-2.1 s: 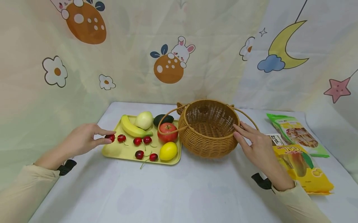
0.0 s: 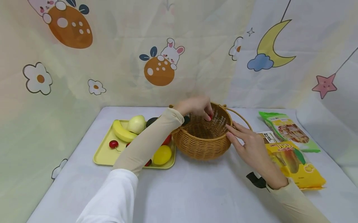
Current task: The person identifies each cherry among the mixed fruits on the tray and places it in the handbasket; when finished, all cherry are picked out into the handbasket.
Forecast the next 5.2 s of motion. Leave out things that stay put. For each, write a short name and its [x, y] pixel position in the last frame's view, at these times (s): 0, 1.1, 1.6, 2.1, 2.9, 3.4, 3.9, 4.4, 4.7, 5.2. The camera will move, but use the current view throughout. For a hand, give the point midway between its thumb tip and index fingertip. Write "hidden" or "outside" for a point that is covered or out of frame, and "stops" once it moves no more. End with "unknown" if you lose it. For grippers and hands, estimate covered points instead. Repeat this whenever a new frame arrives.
red cherry: [210, 117] [205, 132] stops
red cherry: [114, 144] [114, 144] [114, 144] [114, 144] [114, 144] [113, 145] [113, 145] [110, 144] [108, 135] [142, 117]
left hand: [214, 119] [216, 120] [203, 106] [149, 117] [109, 144] [114, 145] [114, 146] [112, 145] [109, 135] [144, 118]

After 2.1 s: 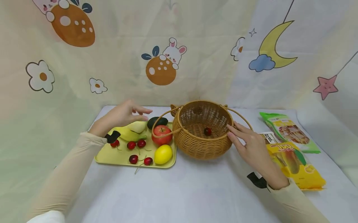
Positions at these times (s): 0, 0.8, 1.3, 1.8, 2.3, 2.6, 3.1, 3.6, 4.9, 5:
red cherry: [115, 143] [115, 143] [114, 144] [114, 144] [111, 143] [110, 133] [144, 116] [179, 110] [212, 122] [213, 122]
left hand: [151, 116] [111, 143] [115, 144] [115, 145] [113, 143] [111, 134] [146, 117] [182, 111] [216, 123] [216, 123]

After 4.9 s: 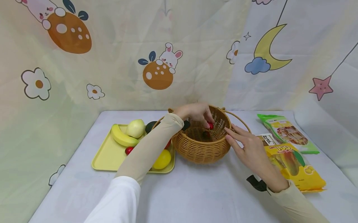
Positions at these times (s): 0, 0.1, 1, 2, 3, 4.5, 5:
red cherry: [210, 125] [210, 125] [209, 141] stops
left hand: [213, 126] [214, 126] [214, 127] [182, 110] [120, 152] [132, 153] [124, 153]

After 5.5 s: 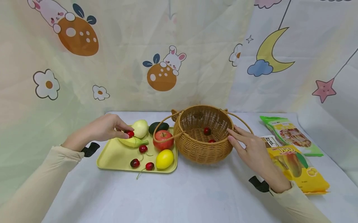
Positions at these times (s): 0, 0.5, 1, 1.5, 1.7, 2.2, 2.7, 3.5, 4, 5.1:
red cherry: [129, 134] [167, 117] [200, 115] [214, 123] [213, 128] [213, 128] [196, 132] stops
left hand: [131, 136] [169, 118] [203, 116] [217, 125] [217, 129] [217, 129] [217, 129] [220, 114] [191, 109] [132, 158]

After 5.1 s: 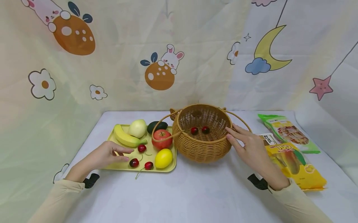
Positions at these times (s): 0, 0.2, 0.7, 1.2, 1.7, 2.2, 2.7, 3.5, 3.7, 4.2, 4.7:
dark red cherry: [134, 163] [134, 163] [135, 163] [135, 163] [129, 160] [123, 148] [148, 124] [197, 116] [205, 119] [213, 126] [212, 128]
left hand: [130, 157] [134, 161] [136, 164] [136, 163] [131, 161] [123, 148] [149, 124] [199, 115] [207, 119] [216, 126] [215, 128]

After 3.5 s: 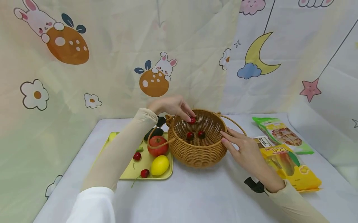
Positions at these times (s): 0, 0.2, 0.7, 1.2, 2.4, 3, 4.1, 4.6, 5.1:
dark red cherry: [192, 120] [200, 123] [208, 130] [208, 132] hidden hidden hidden hidden hidden
left hand: [194, 120] [202, 123] [211, 130] [211, 132] [211, 132] [211, 116] [130, 143] [132, 155] [138, 158]

